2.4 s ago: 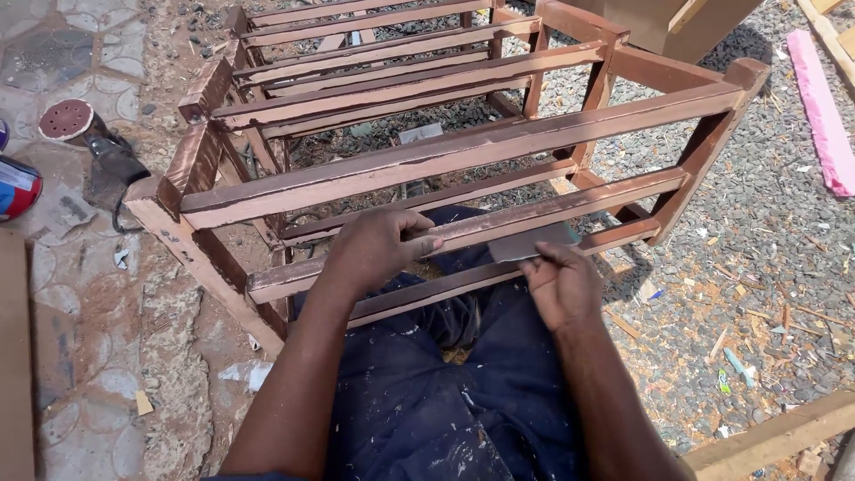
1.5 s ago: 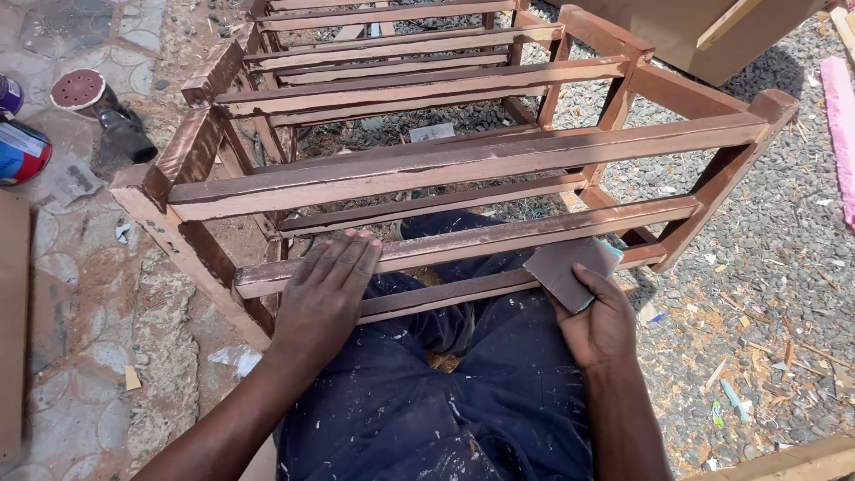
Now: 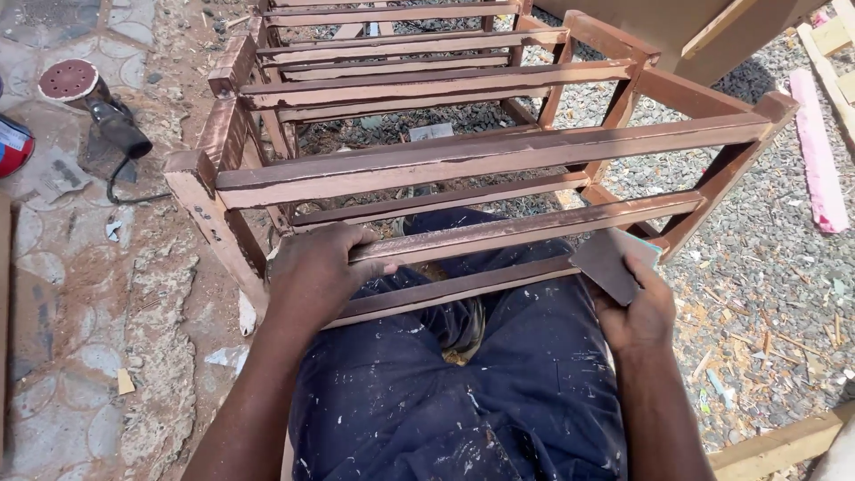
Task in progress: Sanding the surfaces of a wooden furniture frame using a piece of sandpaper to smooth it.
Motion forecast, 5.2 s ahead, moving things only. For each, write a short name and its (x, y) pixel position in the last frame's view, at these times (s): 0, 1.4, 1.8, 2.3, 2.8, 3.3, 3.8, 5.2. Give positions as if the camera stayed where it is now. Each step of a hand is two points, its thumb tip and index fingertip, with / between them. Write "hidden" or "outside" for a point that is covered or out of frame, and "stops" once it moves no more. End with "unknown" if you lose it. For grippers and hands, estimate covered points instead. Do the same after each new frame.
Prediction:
sandpaper sheet: (612, 265) (577, 239) (572, 240) (443, 254) (464, 242) (583, 225) (526, 252) (476, 283)
left hand: (382, 270)/(371, 247) (426, 237)/(431, 232) (426, 237)/(431, 232) (420, 230)/(426, 236) (436, 213)/(404, 254) (433, 246)/(409, 259) (441, 262)/(411, 251) (406, 257)/(395, 228)
right hand: (632, 259)/(624, 247) (559, 234)/(612, 230) (554, 233)/(611, 228) (419, 258)/(459, 235) (439, 249)/(487, 218) (562, 218)/(596, 225) (507, 251)/(535, 258) (477, 284)/(489, 292)

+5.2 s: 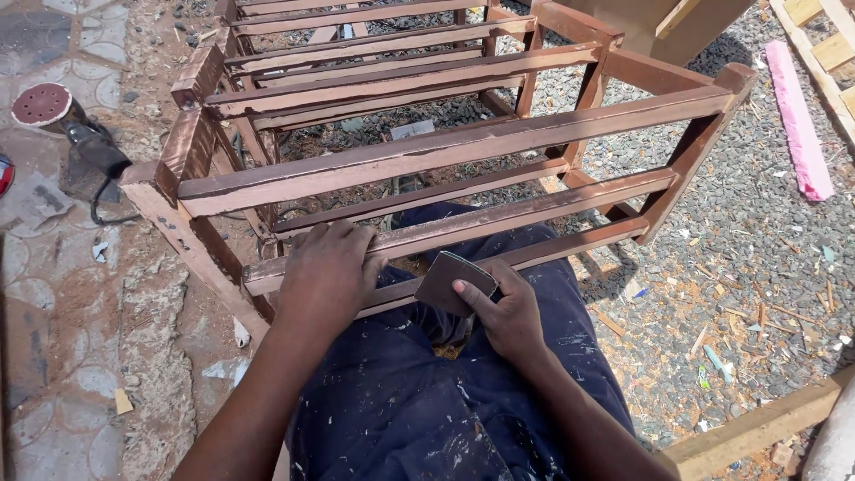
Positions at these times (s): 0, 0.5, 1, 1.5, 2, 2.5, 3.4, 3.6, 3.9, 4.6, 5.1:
sandpaper sheet: (454, 283) (455, 285) (420, 296) (339, 294) (555, 250) (533, 248) (534, 251) (538, 250) (670, 222) (618, 192) (618, 202)
brown slatted wooden frame: (444, 191) (444, 186) (442, 191) (457, 192) (448, 190) (475, 194) (497, 197) (497, 195) (498, 193) (496, 190) (491, 190)
left hand: (382, 263)/(370, 236) (420, 242)/(392, 254) (373, 268)/(332, 259) (344, 269)/(326, 223) (425, 263)/(387, 249) (546, 213)/(544, 198) (558, 212)/(551, 201) (561, 213)/(548, 208) (557, 218)/(538, 210) (543, 208)/(539, 207) (542, 208)/(538, 210)
right hand: (454, 283)/(468, 290) (457, 285)/(467, 290) (425, 279)/(430, 277) (363, 295)/(370, 294) (567, 259)/(573, 237) (552, 242)/(552, 220) (549, 243)/(548, 223) (551, 245)/(549, 226) (681, 226)/(703, 213) (595, 228)/(634, 184) (594, 243)/(636, 190)

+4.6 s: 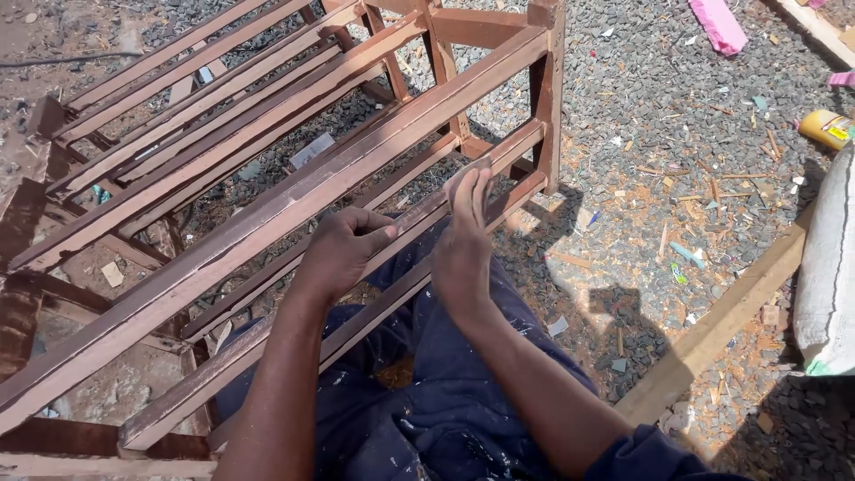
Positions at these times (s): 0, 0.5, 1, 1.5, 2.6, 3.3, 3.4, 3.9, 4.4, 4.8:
sandpaper sheet: (465, 180) (459, 198) (478, 198) (531, 186) (434, 250) (483, 221) (443, 253) (516, 192) (536, 185) (520, 190)
brown slatted wooden frame: (334, 238) (328, 240) (326, 253) (340, 245) (343, 230) (352, 234) (354, 233) (369, 217) stops
left hand: (390, 235)/(392, 230) (389, 235)/(392, 235) (401, 227)/(408, 234) (415, 232)/(413, 223) (420, 232)/(417, 216) (434, 214)/(432, 213) (447, 206)/(443, 199) (457, 198)/(454, 190) (457, 204)/(458, 192) (455, 215)/(454, 191)
right hand: (459, 225)/(476, 166) (455, 249)/(471, 179) (470, 236)/(483, 175) (529, 192)/(571, 175) (425, 253)/(426, 227) (472, 219)/(476, 199) (436, 253)/(432, 229) (511, 189)/(517, 166) (538, 179)/(546, 161) (509, 216)/(530, 183)

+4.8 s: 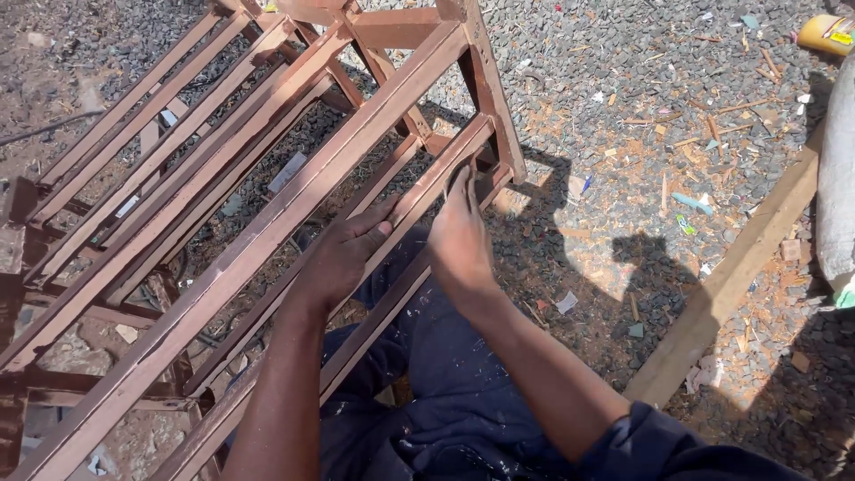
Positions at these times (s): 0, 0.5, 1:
sandpaper sheet: (460, 179) (466, 141) (441, 179)
right hand: (453, 210)/(470, 169) (459, 176)/(480, 130) (449, 216)/(449, 167)

